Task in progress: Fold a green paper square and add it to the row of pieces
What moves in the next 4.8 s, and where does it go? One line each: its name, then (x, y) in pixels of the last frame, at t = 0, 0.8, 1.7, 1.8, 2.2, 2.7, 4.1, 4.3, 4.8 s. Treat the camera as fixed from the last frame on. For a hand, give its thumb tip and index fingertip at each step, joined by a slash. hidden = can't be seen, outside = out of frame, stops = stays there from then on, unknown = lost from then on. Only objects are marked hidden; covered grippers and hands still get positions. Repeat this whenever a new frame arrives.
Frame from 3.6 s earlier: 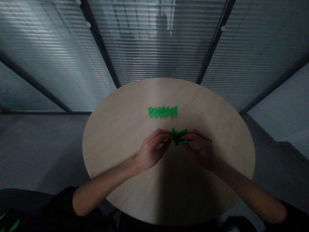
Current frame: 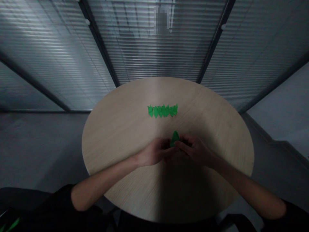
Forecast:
left hand: (181, 150)/(179, 152) (180, 149)/(177, 151) (177, 142)/(172, 146) (178, 142)/(171, 147) (175, 141)/(170, 135) (176, 143)/(172, 141) (176, 142)/(171, 136) (177, 142)/(172, 135) (179, 146)/(173, 143)
right hand: (174, 143)/(178, 149) (174, 143)/(179, 150) (175, 143)/(178, 149) (176, 142)/(178, 150) (175, 141)/(177, 148) (177, 136)/(176, 145) (175, 140)/(176, 145) stops

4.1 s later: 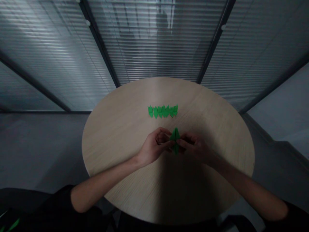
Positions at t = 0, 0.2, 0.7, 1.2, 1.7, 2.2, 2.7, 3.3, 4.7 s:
left hand: (176, 143)/(171, 136) (177, 143)/(172, 136) (179, 147)/(174, 143) (177, 144)/(178, 139) (176, 140)/(173, 140) (172, 139)/(172, 130) (173, 136)/(173, 140) (174, 142)/(173, 138) (174, 137)/(172, 142)
right hand: (175, 140)/(177, 146) (175, 141)/(178, 146) (174, 141)/(177, 147) (177, 141)/(174, 146) (178, 136)/(179, 144) (175, 141)/(174, 143) (175, 139)/(173, 140) (176, 140)/(173, 142) (177, 141)/(175, 144)

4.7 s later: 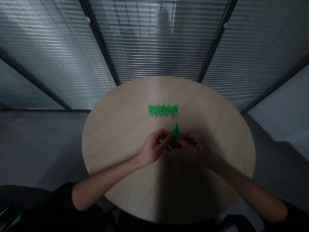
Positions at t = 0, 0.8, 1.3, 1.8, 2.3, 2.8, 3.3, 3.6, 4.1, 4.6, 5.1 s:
folded green origami paper: (176, 135) (176, 137) (177, 134) (181, 140) (175, 140) (176, 139) (175, 141) stops
left hand: (174, 137)/(172, 141) (177, 139)/(172, 143) (181, 144)/(179, 150) (179, 146)/(176, 151) (175, 136)/(170, 140) (179, 142)/(174, 143) (177, 140)/(172, 144) (176, 138)/(172, 140) (177, 140)/(170, 139) (177, 137)/(171, 142) (180, 141)/(173, 142)
right hand: (177, 141)/(175, 143) (177, 140)/(178, 145) (178, 136)/(179, 143) (178, 136)/(181, 142) (175, 144)/(173, 148) (173, 142)/(176, 152) (173, 146)/(173, 153) (174, 142)/(176, 149) (172, 145)/(173, 149) (171, 148)/(173, 152) (172, 145)/(174, 151)

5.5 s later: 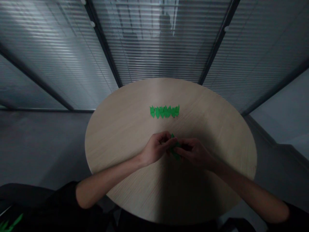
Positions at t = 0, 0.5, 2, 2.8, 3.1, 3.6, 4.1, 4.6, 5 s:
folded green origami paper: (175, 145) (178, 140) (178, 137) (181, 136) (180, 139) (178, 140) (179, 142) (177, 138) (176, 138)
left hand: (178, 138)/(171, 145) (179, 138)/(174, 146) (180, 144)/(178, 150) (179, 143)/(174, 149) (177, 138)/(173, 145) (177, 139)/(173, 145) (178, 140)/(173, 144) (176, 137)/(172, 138) (176, 138)/(170, 135)
right hand: (173, 150)/(173, 154) (176, 141)/(177, 146) (177, 138)/(176, 143) (179, 138)/(180, 143) (177, 140)/(178, 145) (176, 140)/(177, 145) (176, 142)/(177, 146) (178, 138)/(177, 143) (177, 136)/(177, 143)

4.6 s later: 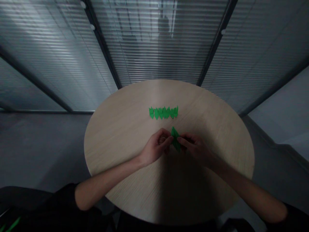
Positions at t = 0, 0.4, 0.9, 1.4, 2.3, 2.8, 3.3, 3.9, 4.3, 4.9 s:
folded green origami paper: (176, 139) (175, 139) (172, 142) (170, 145) (171, 145) (171, 144) (171, 145) stops
left hand: (175, 137)/(171, 139) (175, 138)/(169, 135) (168, 131)/(169, 134) (171, 148)/(170, 145) (163, 148)/(171, 143) (168, 145)/(171, 144) (164, 140)/(171, 140) (168, 143)/(170, 143) (169, 149)/(174, 150) (168, 160)/(172, 151)
right hand: (177, 138)/(176, 144) (176, 137)/(176, 144) (176, 141)/(172, 143) (176, 143)/(173, 143) (178, 146)/(171, 144) (178, 144)/(171, 144) (177, 144)/(172, 142) (177, 145)/(171, 143) (177, 147)/(171, 145) (182, 158)/(173, 148)

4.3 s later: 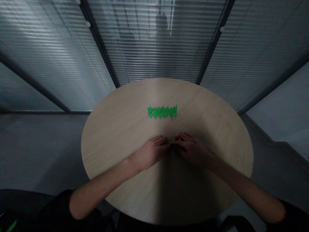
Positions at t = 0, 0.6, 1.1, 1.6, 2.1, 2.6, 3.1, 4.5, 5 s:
left hand: (169, 149)/(173, 150) (167, 160)/(172, 151) (166, 155)/(169, 151) (168, 147)/(171, 147) (168, 149)/(170, 147) (168, 148)/(168, 149) (168, 147)/(166, 149) stops
right hand: (177, 146)/(170, 144) (181, 157)/(172, 148) (178, 152)/(171, 149) (174, 149)/(171, 148) (174, 148)/(172, 147) (173, 149)/(172, 148) (173, 146)/(174, 147) stops

